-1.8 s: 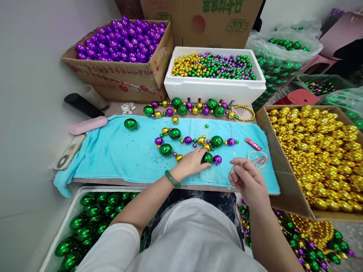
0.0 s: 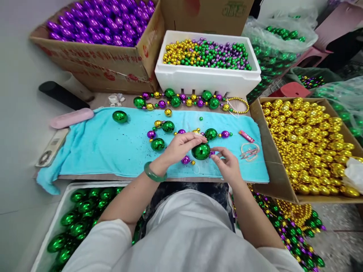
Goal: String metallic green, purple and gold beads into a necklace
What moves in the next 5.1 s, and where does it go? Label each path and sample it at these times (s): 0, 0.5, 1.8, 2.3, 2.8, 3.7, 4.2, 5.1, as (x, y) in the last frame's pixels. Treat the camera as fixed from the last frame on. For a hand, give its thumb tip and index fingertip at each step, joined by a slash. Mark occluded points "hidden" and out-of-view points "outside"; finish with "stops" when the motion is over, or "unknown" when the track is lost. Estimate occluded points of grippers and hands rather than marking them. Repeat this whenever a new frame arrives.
long beading needle: (203, 150) hidden (201, 143) (201, 143) (202, 140) (199, 139) (201, 140) (216, 134)
large green bead: (201, 151) hidden (213, 161) stops
medium gold bead: (168, 113) (168, 113) (168, 113) (168, 113) (173, 113) (183, 115) (186, 118) (219, 140)
small purple bead: hidden hidden (186, 128) (186, 126) (194, 135) (208, 151) (208, 152) (222, 149)
left hand: (203, 141)/(208, 144) (231, 154)/(242, 151) (185, 126)/(189, 122) (187, 127)/(186, 120) (181, 117)/(183, 108) (179, 112)/(184, 115) (184, 115)/(187, 118) (202, 137)/(204, 138)
right hand: (210, 156)/(210, 153) (215, 158)/(216, 165) (214, 160)/(211, 160) (213, 159)/(210, 160) (215, 155)/(211, 156) (212, 155)/(209, 156) (213, 156)/(210, 157) (225, 152)/(221, 153)

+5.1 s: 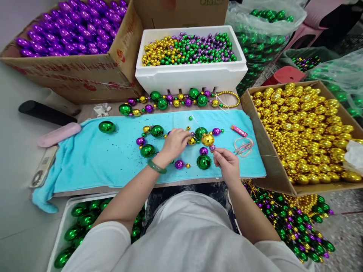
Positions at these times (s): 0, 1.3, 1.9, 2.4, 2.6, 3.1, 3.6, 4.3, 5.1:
long beading needle: (203, 134) (192, 141) (197, 144) (210, 133) (218, 126) (248, 138) (267, 119) (206, 141) (197, 144)
large green bead: (204, 162) (204, 162) (204, 162) (204, 162) (204, 162) (205, 160) (189, 164) (191, 161) (191, 161)
medium gold bead: (208, 139) (199, 147) (200, 147) (212, 155) (212, 155) (216, 156) (208, 165) stops
medium purple bead: (204, 151) (204, 151) (204, 151) (204, 151) (204, 151) (204, 151) (204, 151) (178, 119) (175, 121)
small purple bead: (213, 148) (205, 154) (206, 154) hidden hidden hidden (201, 166) stops
small green bead: hidden (176, 124) (187, 132) (211, 149) (216, 150) (222, 152) (215, 162) stops
left hand: (191, 138)/(193, 138) (171, 123)/(175, 121) (185, 131)/(187, 130) (218, 130)/(218, 136) (225, 125)/(227, 130) (213, 170)/(214, 153) (198, 162)/(197, 155) (177, 114)/(182, 118) (170, 115)/(175, 119)
right hand: (214, 152)/(211, 152) (206, 159)/(205, 159) (206, 158)/(207, 158) (215, 151)/(215, 144) (217, 150)/(215, 148) (234, 145)/(234, 147) (253, 144)/(251, 146) (217, 158)/(214, 157) (212, 160)/(209, 161)

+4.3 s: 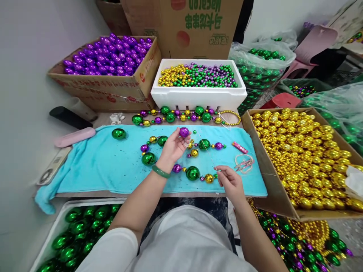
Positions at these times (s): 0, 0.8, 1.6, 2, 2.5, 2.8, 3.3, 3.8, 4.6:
long beading needle: (208, 154) (199, 156) (201, 156) (200, 154) (204, 149) (214, 152) (214, 151) (203, 151) (203, 151)
medium purple bead: (184, 132) (181, 133) (182, 134) (189, 138) (195, 135) (216, 156) (216, 156) (210, 161) (209, 161)
small gold bead: hidden hidden hidden hidden hidden hidden (193, 137) (188, 130) (187, 131)
left hand: (184, 128)/(188, 132) (177, 128)/(181, 132) (178, 129)/(183, 133) (191, 138)/(189, 133) (198, 139)/(198, 131) (198, 140)/(199, 133) (195, 140)/(195, 137) (189, 131)/(188, 127) (189, 134)/(185, 129)
right hand: (218, 171)/(215, 170) (213, 173)/(210, 173) (214, 172)/(211, 173) (213, 170)/(211, 171) (215, 165)/(214, 168) (219, 162)/(218, 163) (220, 162)/(219, 163) (215, 166)/(214, 169) (214, 166)/(213, 169)

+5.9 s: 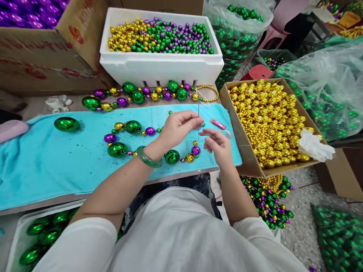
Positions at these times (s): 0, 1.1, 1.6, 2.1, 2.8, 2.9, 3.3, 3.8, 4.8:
long beading needle: (199, 121) hidden (207, 112) (190, 124) (168, 138) (168, 139) (170, 137) (174, 137) (182, 131)
partly strung bead necklace: (149, 144) (136, 144) (138, 142) stops
large green bead: (172, 157) (141, 154) (136, 154) stops
large green bead: (67, 124) (67, 124) (59, 120) (87, 119) (134, 117) (135, 117) (149, 122) (157, 123) (192, 141)
medium purple bead: (196, 151) (173, 149) stops
small gold bead: (195, 143) (183, 147) stops
small purple bead: (167, 139) (167, 139) (167, 139) (167, 139) (167, 139) (167, 139) (167, 139) (167, 139) (158, 127)
left hand: (203, 118)/(202, 123) (143, 159)/(147, 153) (75, 118)/(68, 114) unknown
right hand: (204, 137)/(202, 133) (232, 125)/(230, 127) (207, 132)/(207, 130) (192, 142)/(190, 139) (187, 153)/(181, 153) (187, 153)/(181, 152) (186, 150)/(181, 150) (189, 149)/(186, 150) (198, 147)/(199, 150)

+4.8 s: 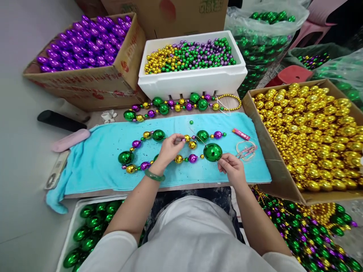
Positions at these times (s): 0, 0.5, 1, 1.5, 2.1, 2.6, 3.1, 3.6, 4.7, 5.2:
long beading needle: (202, 141) (194, 147) (192, 147) (193, 146) (214, 137) (221, 132) (209, 143) (205, 146) (208, 145) (215, 140)
large green bead: (213, 152) (205, 155) (204, 155) (205, 155) (216, 161) (213, 160) stops
medium gold bead: (192, 145) (192, 145) (192, 145) (192, 145) hidden hidden (187, 131) (185, 128) (199, 133) (218, 145)
small purple bead: (180, 136) (175, 129) (174, 132) (175, 131) (201, 149) (218, 161) stops
left hand: (185, 142)/(186, 138) (173, 131)/(176, 128) (174, 132)/(171, 129) (178, 135)/(170, 129) (218, 135)/(217, 137) (202, 140)/(202, 142) (189, 126)/(189, 127) (179, 120)/(183, 122) (205, 139)/(194, 116) (193, 123)/(195, 121)
right hand: (218, 158)/(220, 162) (212, 161)/(213, 165) (212, 162)/(213, 165) (211, 162)/(212, 165) (226, 155)/(224, 150) (225, 151)/(223, 151) (221, 159)/(218, 159) (217, 161)/(215, 161) (217, 157)/(215, 157) (222, 151)/(221, 152)

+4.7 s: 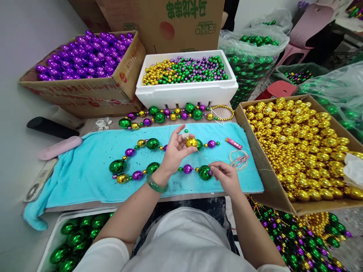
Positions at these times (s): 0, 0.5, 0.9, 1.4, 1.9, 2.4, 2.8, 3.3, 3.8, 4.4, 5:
long beading needle: (201, 155) (208, 150) (205, 147) (204, 147) (207, 152) (232, 134) (230, 121) hidden hidden hidden (239, 124)
partly strung bead necklace: (157, 156) (157, 156) (157, 156) (157, 156) (157, 156) (157, 156) (157, 156) (152, 157) (149, 158) (149, 158) (151, 161)
large green bead: (205, 172) (205, 172) (205, 172) (205, 172) (205, 172) (205, 172) (205, 172) (196, 165) (188, 163) (166, 168) (165, 177)
medium purple bead: (187, 168) (187, 168) (187, 168) (187, 168) (187, 168) (187, 168) (187, 168) (177, 167) (159, 163) stops
medium gold bead: (192, 144) (211, 155) (210, 155) (209, 155) (210, 156) (212, 166) (211, 167) (216, 163) hidden hidden (181, 176)
small green bead: (186, 131) (189, 127) (191, 124) (190, 125) (206, 149) (212, 157) (218, 164) (229, 159) (215, 166) (193, 168) hidden
small purple bead: (210, 172) (210, 172) (210, 172) (210, 172) hidden hidden hidden (212, 160) hidden hidden hidden
left hand: (197, 149)/(187, 127) (187, 132)/(190, 131) (190, 123)/(192, 122) (189, 125)/(189, 124) (210, 145)/(208, 145) (230, 144)/(228, 149) (213, 158)/(213, 144) (175, 171)/(178, 166) (217, 173)/(217, 164) (189, 169)/(189, 169) (237, 167)/(238, 164)
right hand: (210, 167)/(208, 167) (214, 161)/(214, 162) (214, 162)/(213, 162) (213, 162)/(212, 163) (213, 163)/(213, 162) (218, 159)/(216, 156) (222, 150)/(220, 151) (249, 142)/(247, 146) (235, 151)/(233, 154) (279, 142)/(276, 146) (242, 148)/(240, 151)

